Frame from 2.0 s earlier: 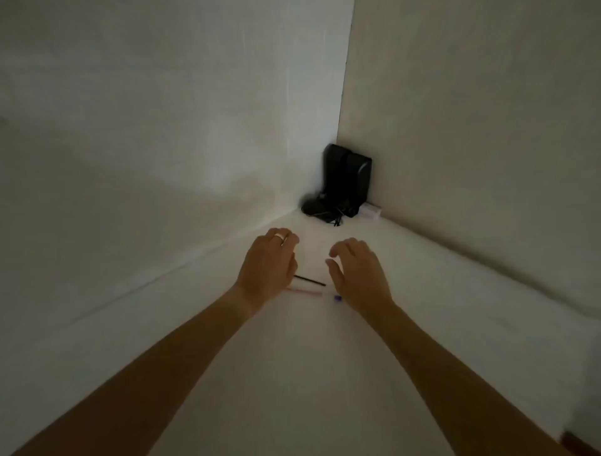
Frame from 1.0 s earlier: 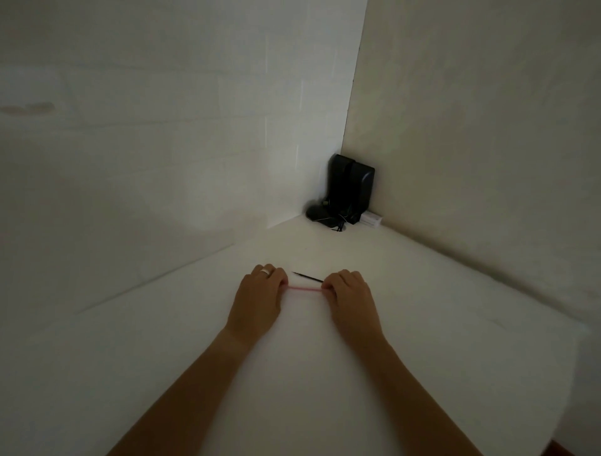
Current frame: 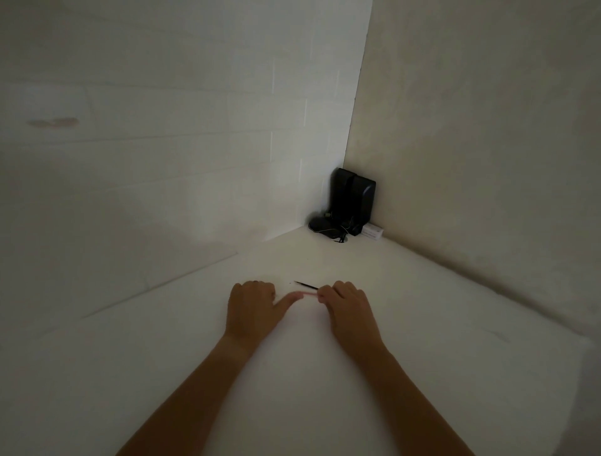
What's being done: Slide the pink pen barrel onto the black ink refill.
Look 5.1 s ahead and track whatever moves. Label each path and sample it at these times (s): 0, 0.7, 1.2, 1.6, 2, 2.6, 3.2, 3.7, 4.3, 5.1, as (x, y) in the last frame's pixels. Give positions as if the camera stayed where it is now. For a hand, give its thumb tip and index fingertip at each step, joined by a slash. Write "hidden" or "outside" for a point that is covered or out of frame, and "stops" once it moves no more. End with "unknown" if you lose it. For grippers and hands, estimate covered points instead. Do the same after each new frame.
left hand: (302, 294)/(268, 310) (256, 291)/(262, 290) (271, 290)/(279, 272) (287, 293)/(300, 288) (295, 297)/(301, 288) (293, 294)/(300, 292) (292, 296)/(300, 294) (304, 298)/(303, 298) (287, 297)/(299, 296) (291, 296)/(297, 295)

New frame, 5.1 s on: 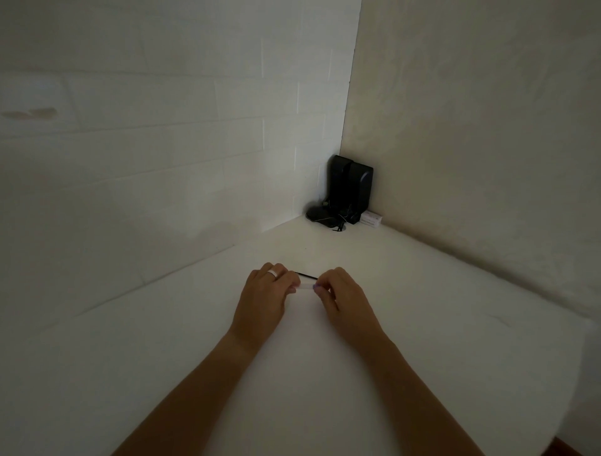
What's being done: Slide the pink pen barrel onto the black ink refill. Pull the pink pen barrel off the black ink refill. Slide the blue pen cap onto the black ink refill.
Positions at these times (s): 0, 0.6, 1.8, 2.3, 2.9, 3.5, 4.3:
clear pen barrel: (304, 286) (305, 284) (255, 265) (289, 273) (307, 290) (287, 279) (283, 278)
red ink refill: hidden hidden hidden hidden hidden (346, 263) (311, 260)
small blue pen cap: (316, 287) (321, 284) (279, 261) stops
left hand: (288, 285)/(294, 285) (271, 295)/(293, 288) (232, 296)/(243, 274) (270, 277)/(279, 272) (290, 290)/(298, 286) (265, 288)/(279, 279) (260, 288)/(273, 276)
right hand: (318, 286)/(319, 290) (325, 284)/(322, 285) (281, 262)/(280, 260) (305, 274)/(303, 270) (321, 293)/(320, 294) (384, 272)/(380, 272) (321, 276)/(320, 279)

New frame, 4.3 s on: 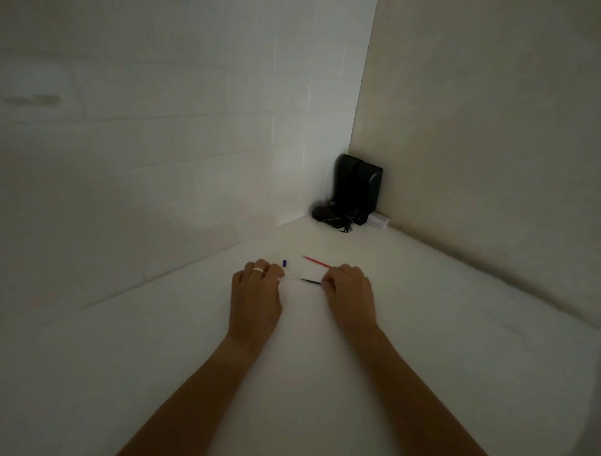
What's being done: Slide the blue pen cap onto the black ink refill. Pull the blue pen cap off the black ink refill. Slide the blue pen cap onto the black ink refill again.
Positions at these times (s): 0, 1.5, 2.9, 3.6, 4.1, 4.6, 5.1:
clear pen barrel: (289, 279) (294, 278) (305, 281) (265, 267) (287, 276) (301, 287) (301, 286)
small blue pen cap: (285, 263) (285, 263) (285, 263) (285, 263) (299, 273) (315, 285) (315, 282)
left hand: (265, 289)/(279, 277) (271, 284)/(287, 273) (291, 283)/(299, 278) (246, 287)/(256, 274) (265, 287)/(277, 278) (284, 287)/(295, 284) (284, 286)/(295, 284)
right hand: (328, 278)/(326, 282) (327, 284)/(325, 260) (323, 280)/(319, 280) (289, 264)/(280, 252) (314, 286)/(315, 287) (319, 287)/(317, 284) (320, 284)/(317, 282)

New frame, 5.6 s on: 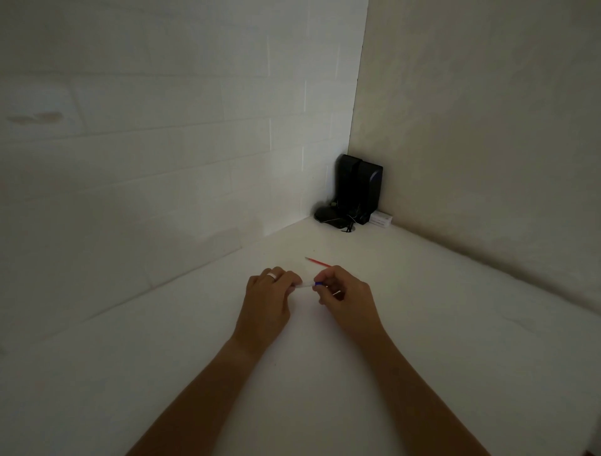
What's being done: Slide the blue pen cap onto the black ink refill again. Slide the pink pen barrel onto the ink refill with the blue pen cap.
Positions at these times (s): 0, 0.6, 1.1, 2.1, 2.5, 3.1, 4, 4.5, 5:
clear pen barrel: (304, 286) (303, 286) (305, 287) (305, 286) (307, 287) (309, 284) (326, 269) (315, 281) (309, 285)
black ink refill: hidden hidden hidden hidden hidden hidden (320, 267) (310, 281) (305, 284)
left hand: (284, 285)/(298, 284) (287, 286)/(299, 283) (292, 287)/(299, 283) (293, 288)/(300, 284) (294, 289)/(301, 282) (292, 287)/(299, 283) (272, 288)/(267, 273) (265, 286)/(269, 283) (277, 285)/(272, 280)
right hand: (320, 287)/(317, 283) (320, 283)/(319, 287) (323, 277)/(323, 294) (323, 278)/(322, 296) (325, 277)/(324, 293) (328, 278)/(326, 290) (345, 276)/(338, 275) (334, 286)/(328, 282) (329, 288)/(324, 284)

